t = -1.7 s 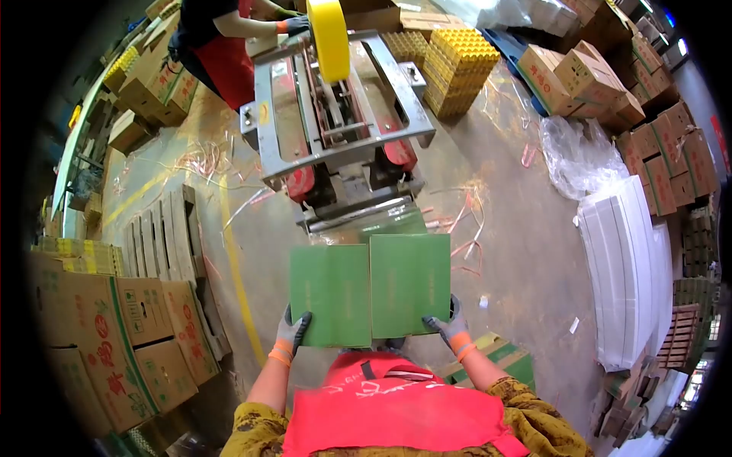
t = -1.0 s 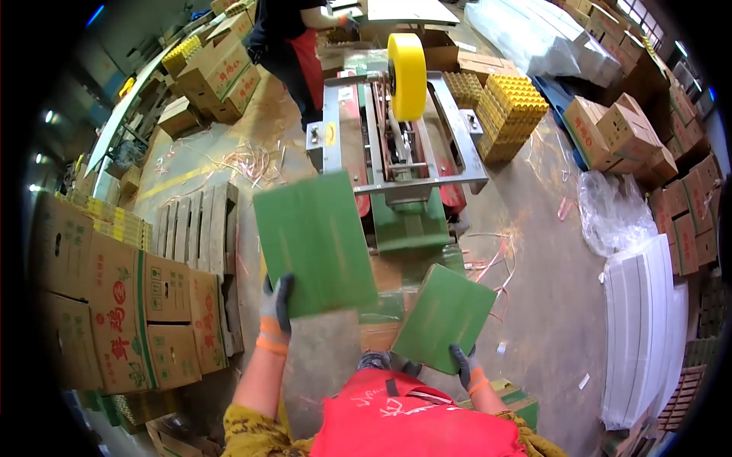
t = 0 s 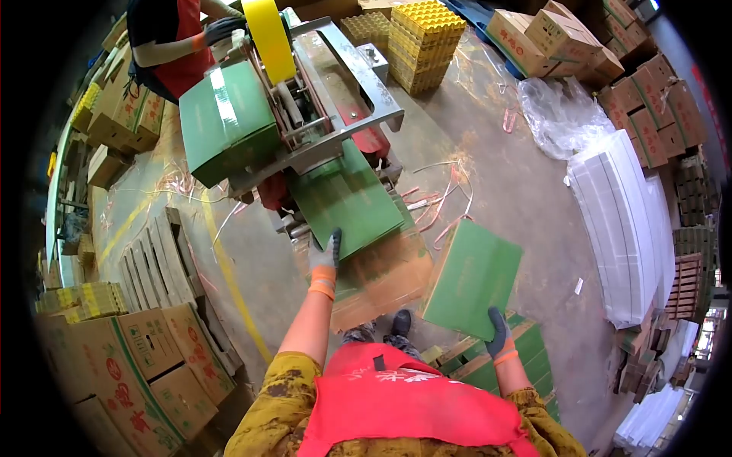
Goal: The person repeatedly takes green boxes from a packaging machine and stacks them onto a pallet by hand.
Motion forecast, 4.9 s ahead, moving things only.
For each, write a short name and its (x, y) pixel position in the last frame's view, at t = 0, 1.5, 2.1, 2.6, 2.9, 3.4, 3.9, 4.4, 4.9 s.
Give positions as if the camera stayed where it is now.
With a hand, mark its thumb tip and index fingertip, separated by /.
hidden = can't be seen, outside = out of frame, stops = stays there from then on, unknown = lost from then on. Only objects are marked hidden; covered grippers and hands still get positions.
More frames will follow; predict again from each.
green cardboard box: (472, 280) (446, 207) (439, 229) (499, 392) (405, 434) (375, 435) hidden hidden hidden
green cardboard box: (345, 202) (253, 297) (307, 308) (500, 346) (519, 419) (481, 440) hidden hidden hidden
dark green cardboard box: hidden (338, 204) (370, 264) (467, 355) (442, 398) (416, 416) hidden hidden hidden
dark green cardboard box: hidden hidden (333, 187) hidden hidden hidden (384, 296) (400, 317) (521, 349)
green cardboard box: hidden hidden hidden hidden hidden hidden (349, 211) (349, 211) (368, 245)
left hand: (335, 233)/(319, 228) (265, 324)/(264, 316) (294, 340)/(290, 330) (422, 328)/(414, 308) (508, 370)/(505, 358) (471, 387)/(486, 384) (428, 344)/(431, 325) (335, 257)/(313, 247) (360, 277)/(359, 269)
right hand: (495, 309)/(490, 301) (486, 224)/(476, 218) (479, 233)/(470, 225) (501, 419)/(498, 409) (392, 449)/(392, 442) (362, 442)/(360, 438) (458, 361)/(467, 347) (446, 352)/(454, 331) (534, 387)/(527, 369)

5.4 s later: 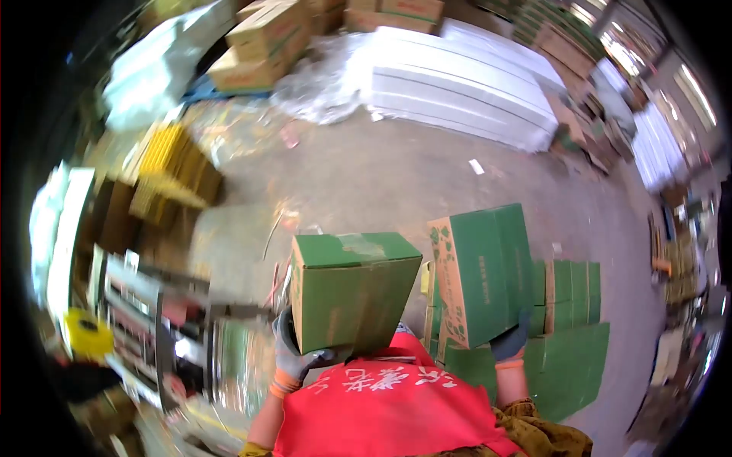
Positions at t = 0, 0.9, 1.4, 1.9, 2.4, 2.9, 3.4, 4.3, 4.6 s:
dark green cardboard box: (483, 274) (568, 211) (595, 294) (587, 309) (590, 311) (593, 310) (593, 310) hidden hidden
green cardboard box: (352, 291) (560, 156) (603, 252) (589, 275) (593, 275) (583, 282) (583, 282) hidden hidden
left hand: (331, 351)/(295, 308) (552, 143)/(546, 147) (601, 236)/(598, 238) (592, 261)/(590, 261) (599, 263)/(597, 261) (595, 258)/(589, 257) (581, 168)/(577, 165) (556, 164)/(554, 172) unknown
right hand: (524, 310)/(510, 295) (576, 225)/(574, 227) (598, 294)/(595, 296) (592, 312)/(589, 312) (591, 307)/(591, 308) (599, 295)/(594, 302) (594, 206)/(587, 213) (490, 90)/(488, 91) unknown

